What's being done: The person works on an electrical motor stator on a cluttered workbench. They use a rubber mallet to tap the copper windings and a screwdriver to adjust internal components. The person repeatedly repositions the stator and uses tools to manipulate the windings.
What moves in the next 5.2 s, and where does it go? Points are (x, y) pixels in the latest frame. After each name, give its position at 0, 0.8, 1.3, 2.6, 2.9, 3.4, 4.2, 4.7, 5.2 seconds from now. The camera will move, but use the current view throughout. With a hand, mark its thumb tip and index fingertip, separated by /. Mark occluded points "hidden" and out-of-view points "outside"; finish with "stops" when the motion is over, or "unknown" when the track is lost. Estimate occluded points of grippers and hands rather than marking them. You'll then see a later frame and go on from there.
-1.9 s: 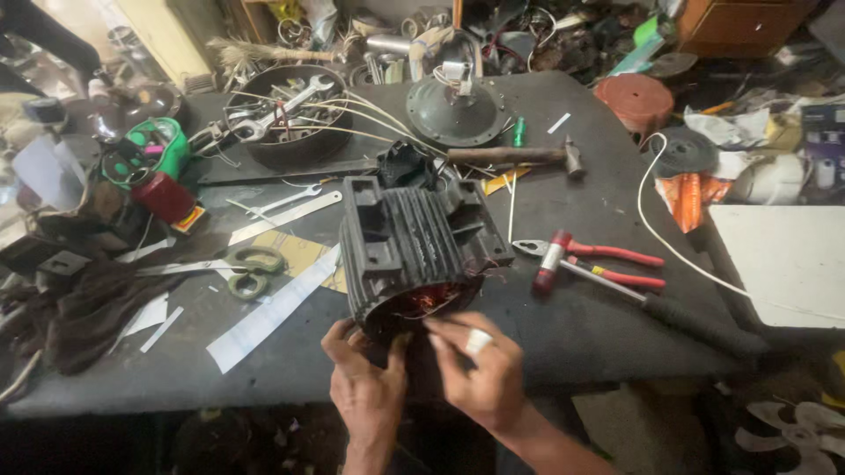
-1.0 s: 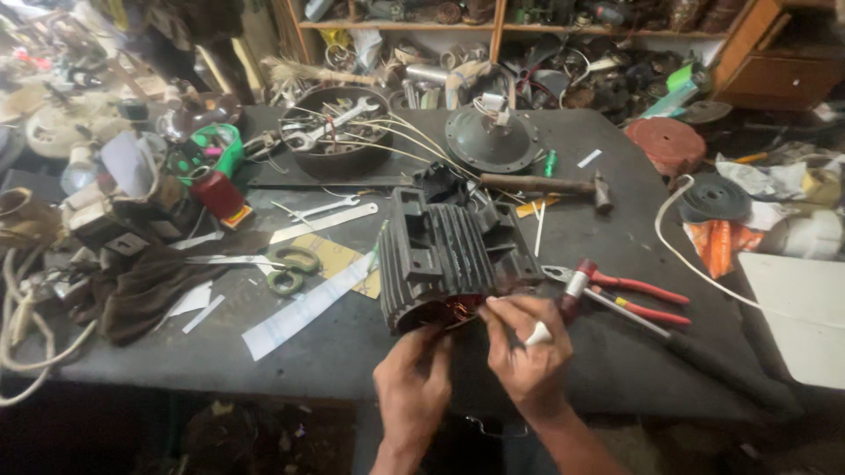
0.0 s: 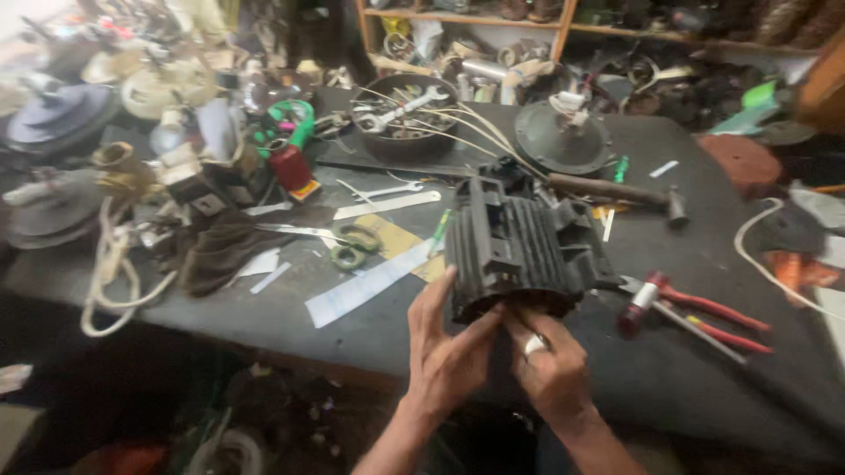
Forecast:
finned motor stator with copper windings: (512, 255) (516, 256) (516, 256) (516, 256) (516, 256) (516, 256) (516, 256) (516, 256) (518, 273)
left hand: (485, 330)/(497, 308) (417, 314)/(408, 293) (415, 331)/(412, 323) (462, 328)/(438, 284) (432, 328)/(422, 296) (422, 316)/(413, 295) (434, 324)/(428, 310) (421, 311)/(417, 302) (522, 201)/(507, 205)
right hand: (516, 325)/(510, 315) (532, 275)/(552, 227) (622, 382)/(634, 363) (595, 340)/(634, 293) (516, 358)/(523, 338) (467, 320)/(474, 313) (484, 313)/(508, 300) (616, 374)/(619, 363) (585, 224)/(582, 215)

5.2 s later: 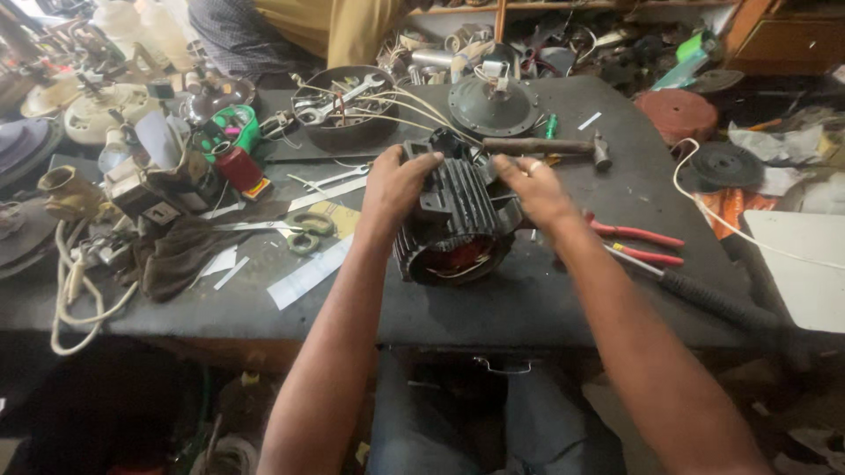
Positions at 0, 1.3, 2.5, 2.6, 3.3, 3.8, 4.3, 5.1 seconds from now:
finned motor stator with copper windings: (452, 220) (483, 224) (467, 236) (468, 235) (462, 229) (463, 227) stops
left hand: (436, 151)/(429, 160) (447, 270)/(421, 250) (463, 287)/(470, 210) (466, 284)/(469, 206) (462, 277)/(457, 204) (455, 278)/(449, 206) (467, 275)/(469, 229) (469, 275)/(465, 241)
right hand: (501, 169)/(502, 163) (535, 289)/(544, 258) (489, 264)/(491, 256) (482, 266)/(484, 253) (472, 258)/(469, 244) (481, 255)/(470, 227) (497, 296)/(478, 234) (479, 289)/(474, 237)

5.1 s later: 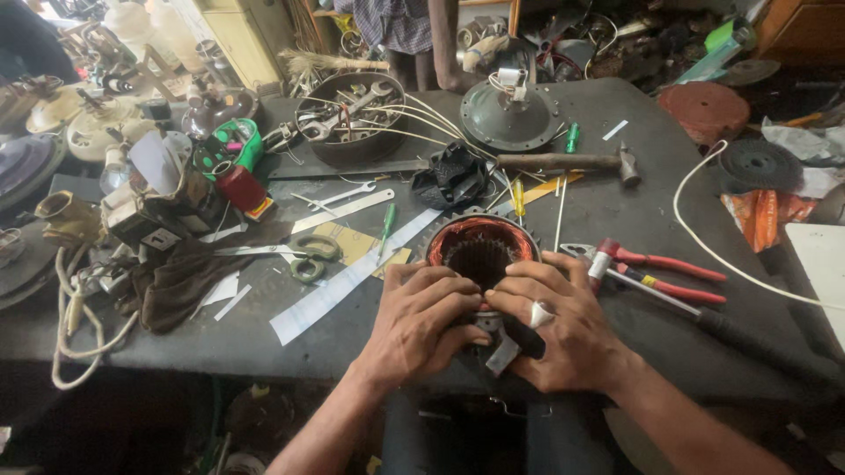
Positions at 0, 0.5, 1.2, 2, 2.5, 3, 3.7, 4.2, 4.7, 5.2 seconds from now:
finned motor stator with copper windings: (483, 274) (483, 274) (487, 264) (469, 264) (435, 261) (440, 259) (477, 260) (498, 282) (491, 274) (484, 268)
yellow-handled screwdriver: (518, 197) (518, 197) (518, 197) (518, 197) (518, 197) (518, 197) (518, 197) (525, 202) (629, 216) (519, 284)
left hand: (484, 337)/(480, 297) (456, 316)/(451, 271) (532, 372)/(481, 286) (441, 318)/(453, 270) (471, 281)/(474, 234) (488, 260)/(475, 266) (486, 320)/(493, 273) (501, 331)/(515, 284) (488, 335)/(514, 256) (489, 331)/(510, 254)
right hand: (496, 351)/(491, 293) (508, 356)/(491, 284) (534, 353)/(564, 245) (497, 333)/(533, 298) (490, 282)/(465, 264) (499, 299)/(515, 264) (564, 343)/(567, 320) (528, 207)/(547, 202) (608, 244)/(636, 183) (530, 312)/(526, 261)

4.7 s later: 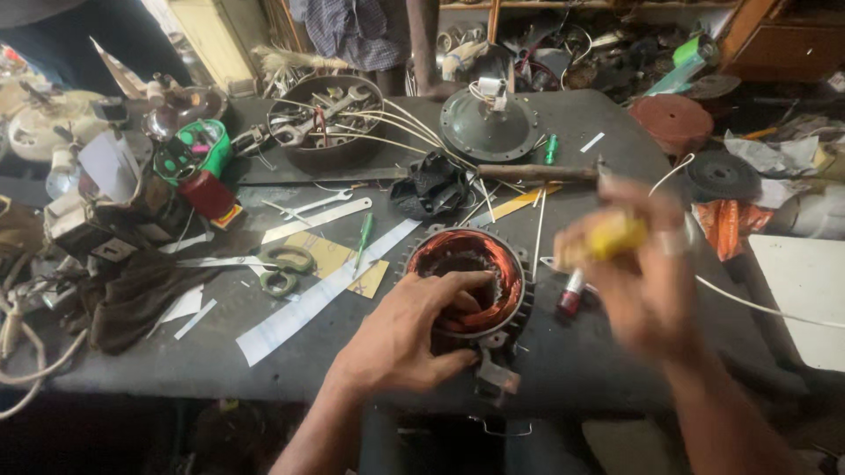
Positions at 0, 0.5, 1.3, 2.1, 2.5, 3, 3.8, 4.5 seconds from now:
yellow-handled screwdriver: (607, 240) (468, 309) (435, 306) (437, 313) (467, 339) (601, 405) (577, 337) (593, 336)
left hand: (464, 358)/(489, 275) (465, 354)/(486, 273) (463, 351)/(484, 275) (467, 350)/(483, 277) (463, 355)/(484, 289) (457, 355)/(490, 286) (450, 305)/(475, 249) (466, 315)/(494, 278)
right hand: (584, 262)/(612, 200) (507, 332)/(502, 281) (500, 347)/(524, 342) (485, 332)/(502, 325) (485, 320)/(494, 299) (576, 363)/(618, 337) (554, 347)/(595, 331) (566, 342)/(606, 321)

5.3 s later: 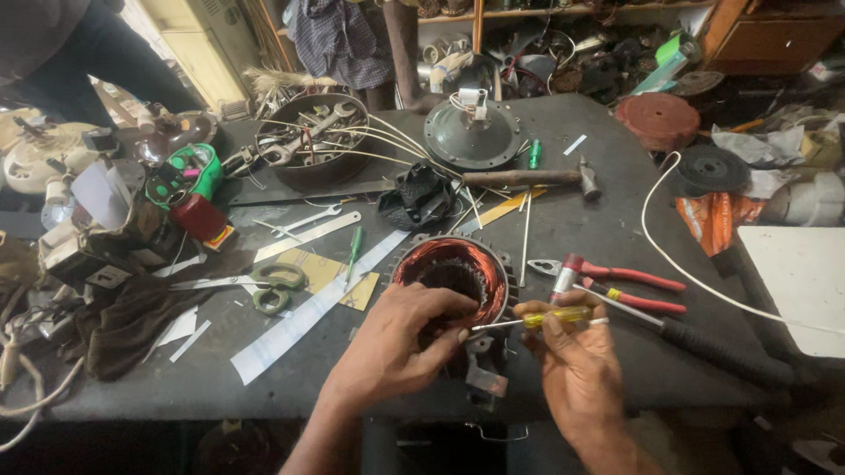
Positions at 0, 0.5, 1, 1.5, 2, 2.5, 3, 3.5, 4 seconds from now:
finned motor stator with copper windings: (450, 298) (455, 302) (459, 312) (438, 297) (433, 297) (439, 307) (430, 307) (437, 284) (444, 263)
yellow-handled screwdriver: (539, 319) (591, 325) (604, 367) (624, 320) (561, 238) (572, 261) (572, 249) stops
red-headed mallet with black grip: (650, 319) (650, 319) (650, 319) (650, 319) (650, 319) (650, 319) (650, 319) (623, 308) (631, 262)
left hand: (462, 334)/(470, 305) (487, 329)/(480, 314) (513, 315)/(484, 320) (498, 336)/(483, 315) (480, 325)/(478, 306) (476, 347)/(461, 304) (466, 396)/(439, 321) (473, 377)/(445, 300) (484, 349)/(455, 287)
right hand: (551, 316)/(563, 296) (613, 332)/(628, 313) (627, 373)/(641, 351) (628, 323)/(641, 315) (571, 255)/(564, 239) (568, 289)/(568, 260) (478, 421)/(453, 314) (606, 327)/(606, 308) (641, 285)/(610, 247)

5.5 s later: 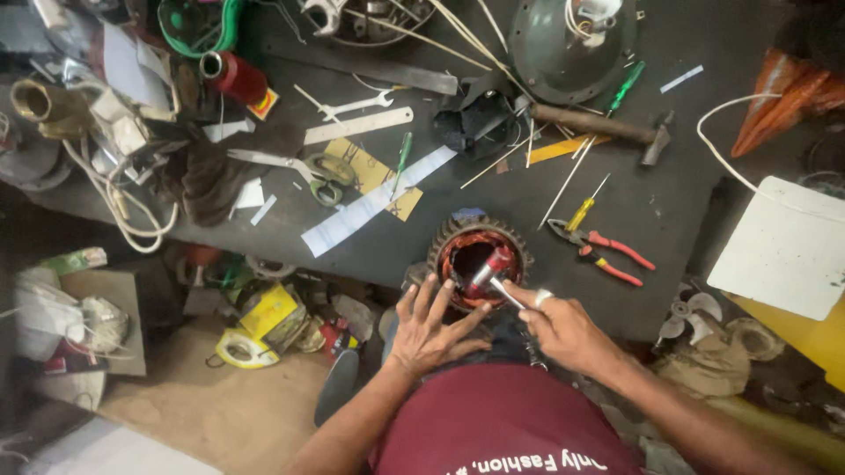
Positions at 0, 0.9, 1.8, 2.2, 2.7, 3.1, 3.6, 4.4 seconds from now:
finned motor stator with copper windings: (477, 264) (479, 267) (482, 265) (479, 278) (476, 272) (475, 282) (473, 278) (480, 287)
red-headed mallet with black grip: (519, 305) (517, 301) (541, 296) (559, 270) (573, 292) (566, 296) (576, 300) (582, 229)
left hand: (490, 343)/(490, 307) (441, 315)/(477, 312) (443, 323)/(471, 300) (486, 345)/(476, 303) (501, 324)/(499, 297) (533, 329)/(503, 288) (525, 312)/(507, 281) (470, 323)/(429, 299)
right hand: (529, 316)/(507, 280) (520, 315)/(518, 275) (568, 311)/(514, 278) (563, 271)/(534, 238) (588, 294)/(549, 263) (582, 283)/(544, 252) (576, 286)/(559, 252) (546, 274)/(529, 246)

